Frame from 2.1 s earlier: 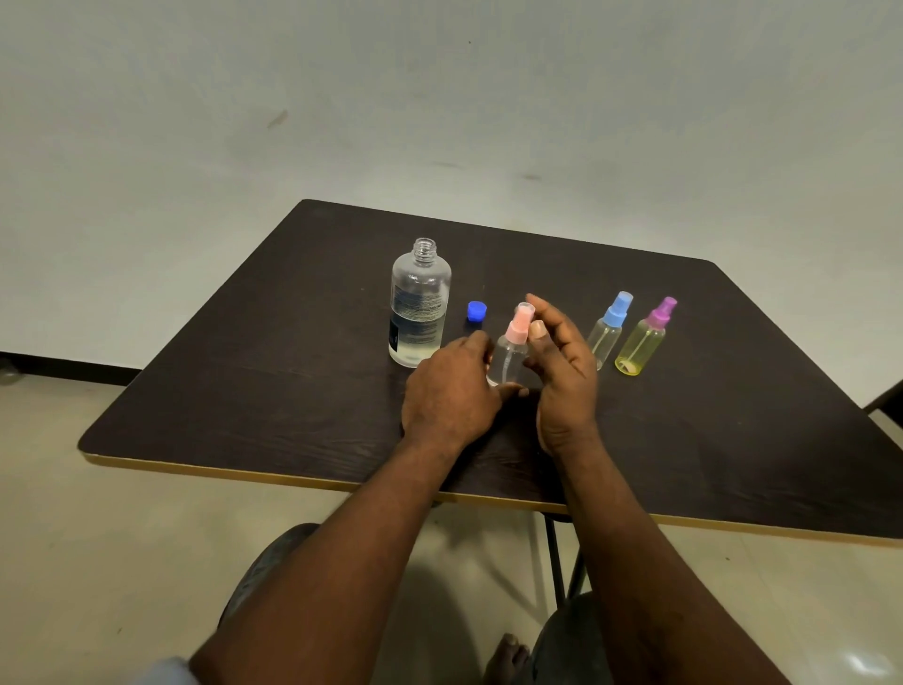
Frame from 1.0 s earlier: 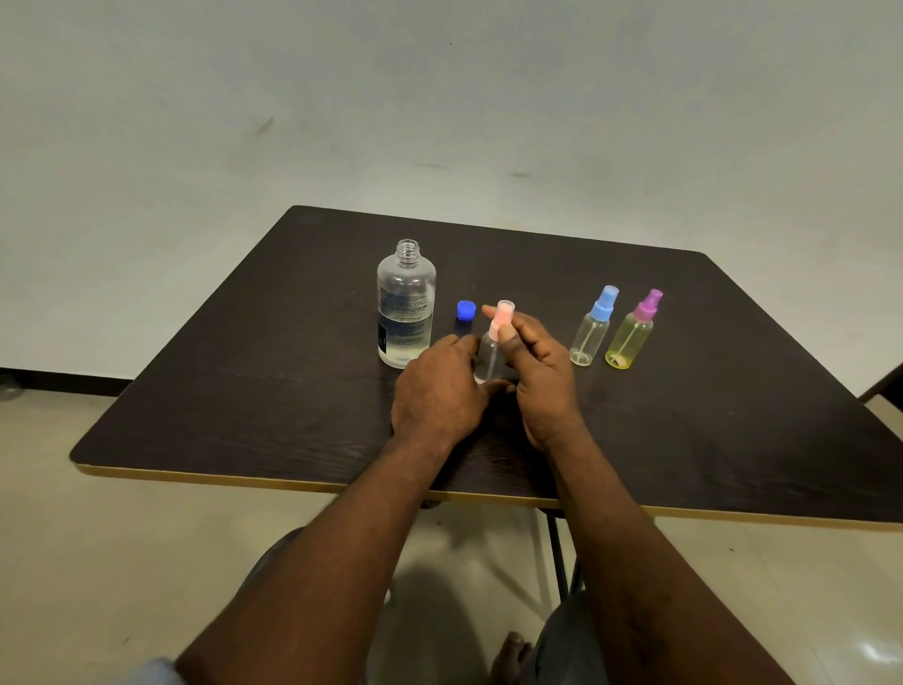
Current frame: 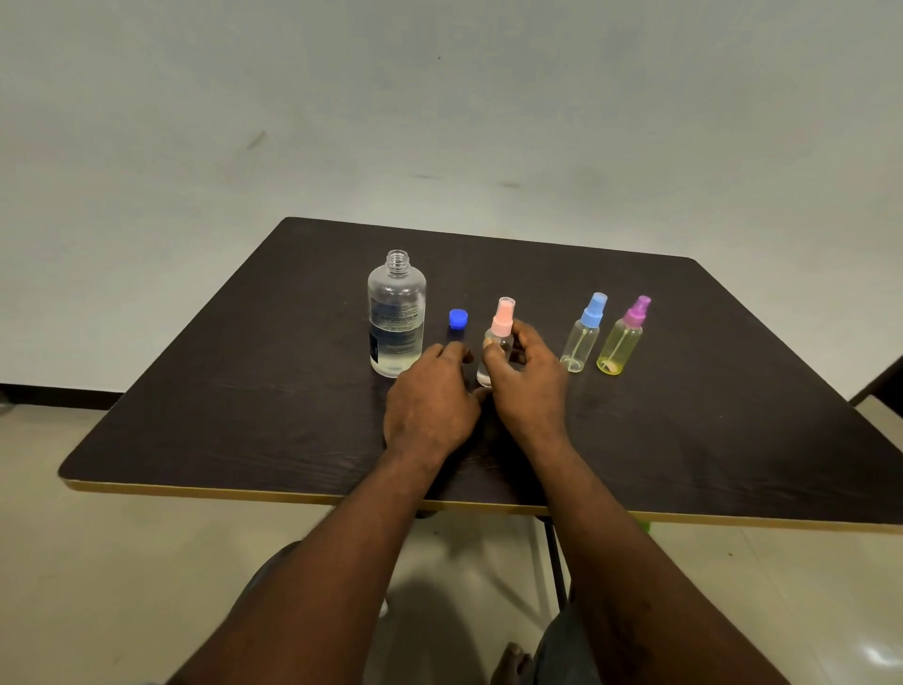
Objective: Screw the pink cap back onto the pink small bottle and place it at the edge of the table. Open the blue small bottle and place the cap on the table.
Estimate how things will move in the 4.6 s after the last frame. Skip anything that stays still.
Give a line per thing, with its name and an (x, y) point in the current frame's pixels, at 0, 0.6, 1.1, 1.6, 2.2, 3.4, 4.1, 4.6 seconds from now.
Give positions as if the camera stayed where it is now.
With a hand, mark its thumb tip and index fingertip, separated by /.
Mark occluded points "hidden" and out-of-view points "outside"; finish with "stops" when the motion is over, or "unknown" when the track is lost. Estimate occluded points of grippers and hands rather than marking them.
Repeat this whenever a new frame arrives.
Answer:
small clear spray bottle with pink cap: (497, 343) (509, 292) (514, 278) (509, 243) (510, 225) stops
small clear bottle (body of blue sprayer): (578, 347) (578, 347) (578, 347) (578, 347) (578, 347) (578, 347) (578, 347) (558, 337)
light blue spray cap with tube: (594, 311) (594, 311) (594, 311) (594, 311) (594, 311) (594, 311) (593, 310) (560, 300)
yellowish spray bottle with purple cap: (622, 339) (622, 339) (622, 339) (622, 339) (622, 339) (622, 339) (622, 339) (639, 329)
left hand: (487, 384)/(465, 351) (502, 379)/(470, 350) (505, 342)/(491, 330) (476, 332)/(485, 311) (472, 317)/(484, 301) (487, 310)/(495, 296) (514, 374)/(510, 358) (505, 372)/(502, 354)
right hand: (491, 342)/(495, 323) (477, 295)/(516, 290) (504, 289)/(513, 273) (502, 261)/(514, 243) (500, 239)/(519, 230) (509, 282)/(509, 285) (566, 350)/(591, 340) (550, 330)/(571, 331)

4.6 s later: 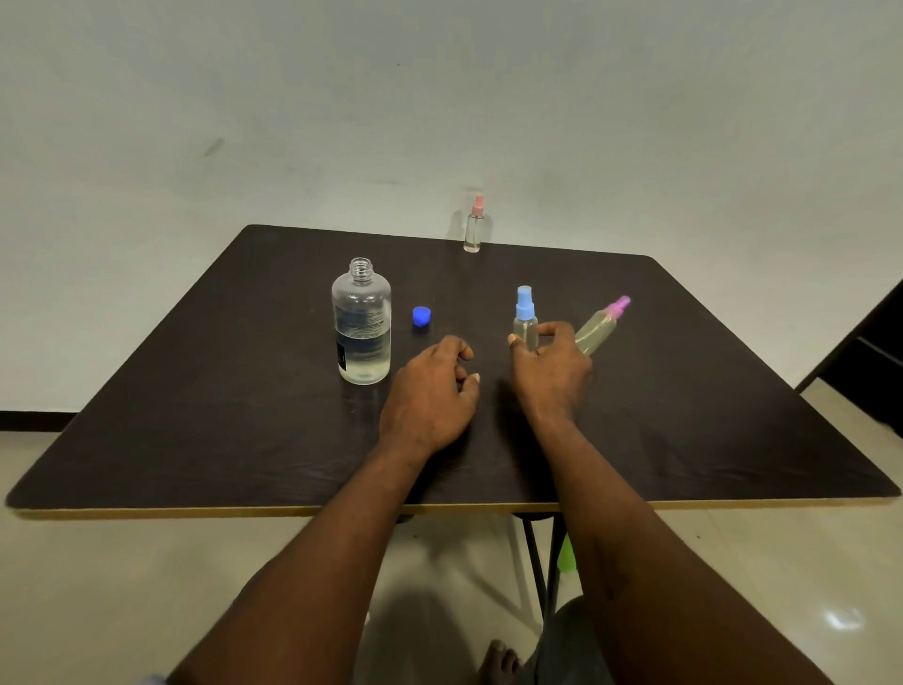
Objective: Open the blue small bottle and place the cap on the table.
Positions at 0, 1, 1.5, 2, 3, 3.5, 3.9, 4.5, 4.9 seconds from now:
small clear bottle (body of blue sprayer): (525, 338) (465, 378) (485, 385) (485, 384) (485, 385) (485, 391) (487, 396) (490, 389) (494, 385)
light blue spray cap with tube: (525, 302) (454, 335) (466, 339) (485, 340) (488, 344) (497, 350) (495, 353) (498, 348) (506, 342)
yellowish spray bottle with purple cap: (600, 328) (593, 334) (593, 334) (532, 339) (550, 333) stops
left hand: (474, 374)/(470, 357) (472, 334)/(456, 340) (494, 340)/(460, 340) (506, 349)/(489, 336) (509, 353)/(495, 349) (513, 370)/(503, 356) (487, 365)/(481, 324) (513, 365)/(501, 332) (526, 361)/(504, 321)
right hand: (516, 332)/(536, 332) (460, 382)/(475, 365) (595, 327)/(625, 321) (535, 355)/(544, 320) (539, 347)/(583, 332) (483, 406)/(488, 369) (474, 409)/(492, 395) (477, 405)/(492, 378) (480, 400)/(496, 370)

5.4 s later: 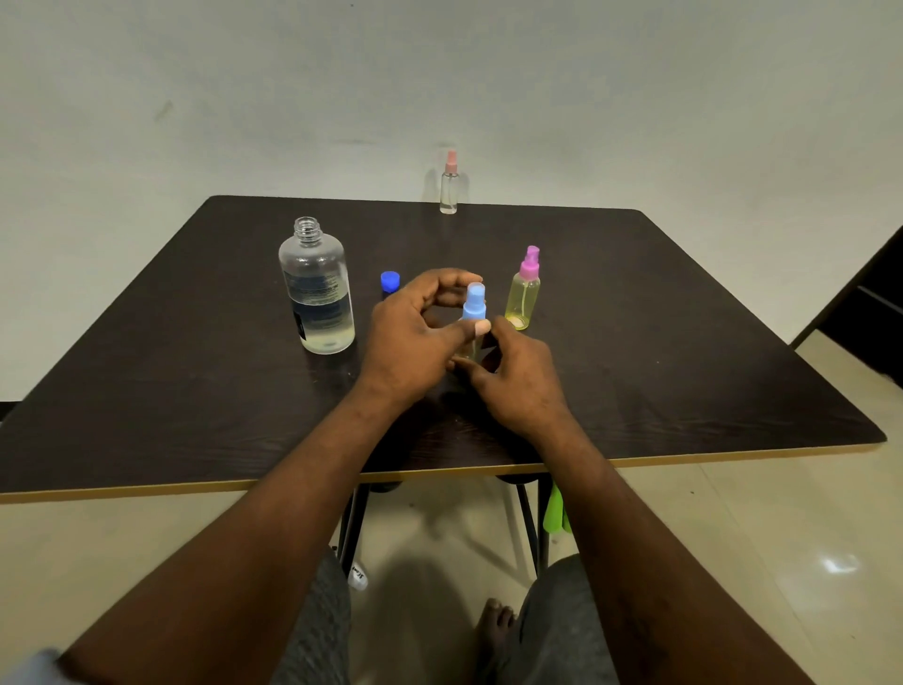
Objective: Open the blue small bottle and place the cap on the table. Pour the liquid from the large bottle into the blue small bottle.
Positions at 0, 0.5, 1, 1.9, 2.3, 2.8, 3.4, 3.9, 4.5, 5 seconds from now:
small clear bottle (body of blue sprayer): (468, 347) (485, 330) (484, 331) (486, 331) (479, 336) (414, 349) (412, 338) (423, 333) stops
light blue spray cap with tube: (474, 301) (416, 185) (468, 308) (457, 302) stops
large clear labelled bottle: (317, 290) (317, 290) (317, 290) (317, 290) (317, 290) (317, 290) (323, 281) (340, 299) stops
left hand: (480, 326)/(470, 285) (434, 195)/(405, 196) (464, 307)/(459, 297) (451, 295)/(514, 254) (424, 312)/(448, 267) (343, 341)/(342, 344) (362, 311)/(311, 275) (344, 330)/(320, 267) (332, 324)/(317, 265) (325, 315)/(314, 262)
right hand: (449, 362)/(469, 337) (465, 347)/(490, 347) (464, 348)/(492, 351) (467, 350)/(492, 351) (462, 356)/(487, 356) (389, 372)/(423, 360) (389, 355)/(420, 345) (404, 348)/(427, 325) (408, 350)/(433, 321) (409, 349)/(434, 319)

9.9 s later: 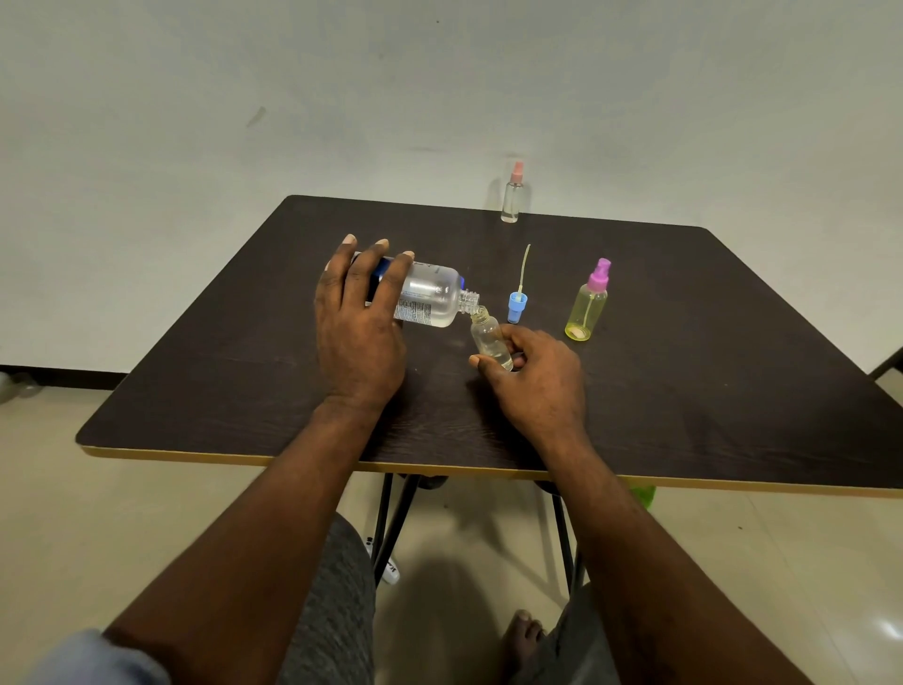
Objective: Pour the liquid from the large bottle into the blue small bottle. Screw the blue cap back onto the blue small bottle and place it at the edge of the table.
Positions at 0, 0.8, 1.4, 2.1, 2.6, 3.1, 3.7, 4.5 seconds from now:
left hand: (385, 304)/(392, 253) (384, 304)/(391, 253) (385, 303)/(392, 252) (382, 302)/(392, 253) (381, 302)/(392, 252) (389, 308)/(394, 254) (450, 322)/(404, 285) (471, 354)/(452, 330)

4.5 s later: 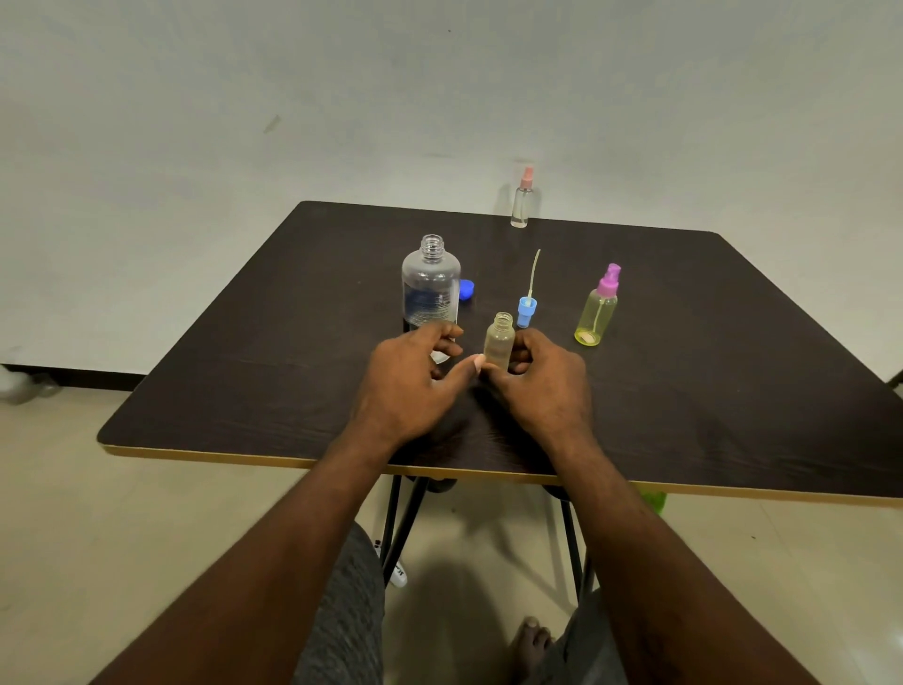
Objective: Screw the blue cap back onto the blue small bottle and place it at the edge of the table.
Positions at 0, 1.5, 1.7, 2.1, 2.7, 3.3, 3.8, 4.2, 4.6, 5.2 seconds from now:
small clear bottle (body of blue sprayer): (498, 345) (488, 349) (488, 351) (493, 355) (497, 356) stops
light blue spray cap with tube: (526, 309) (595, 324) (597, 326) (599, 323) (599, 321) (538, 326) (519, 323) (524, 326) (522, 323) (515, 321)
left hand: (480, 358)/(461, 334) (495, 358)/(474, 333) (492, 361)/(476, 332) (492, 365)/(479, 329) (498, 365)/(484, 327) (512, 374)/(497, 332) (515, 373)/(501, 345) (515, 372)/(501, 342) (516, 373)/(499, 340) (514, 371)/(494, 340)
right hand: (478, 361)/(501, 347) (588, 327)/(588, 321) (610, 317)/(595, 325) (612, 311)/(594, 318) (621, 312)/(599, 314) (539, 324)/(532, 318) (522, 336)/(515, 315) (531, 335)/(516, 321) (525, 332)/(523, 328) (548, 324)/(521, 309)

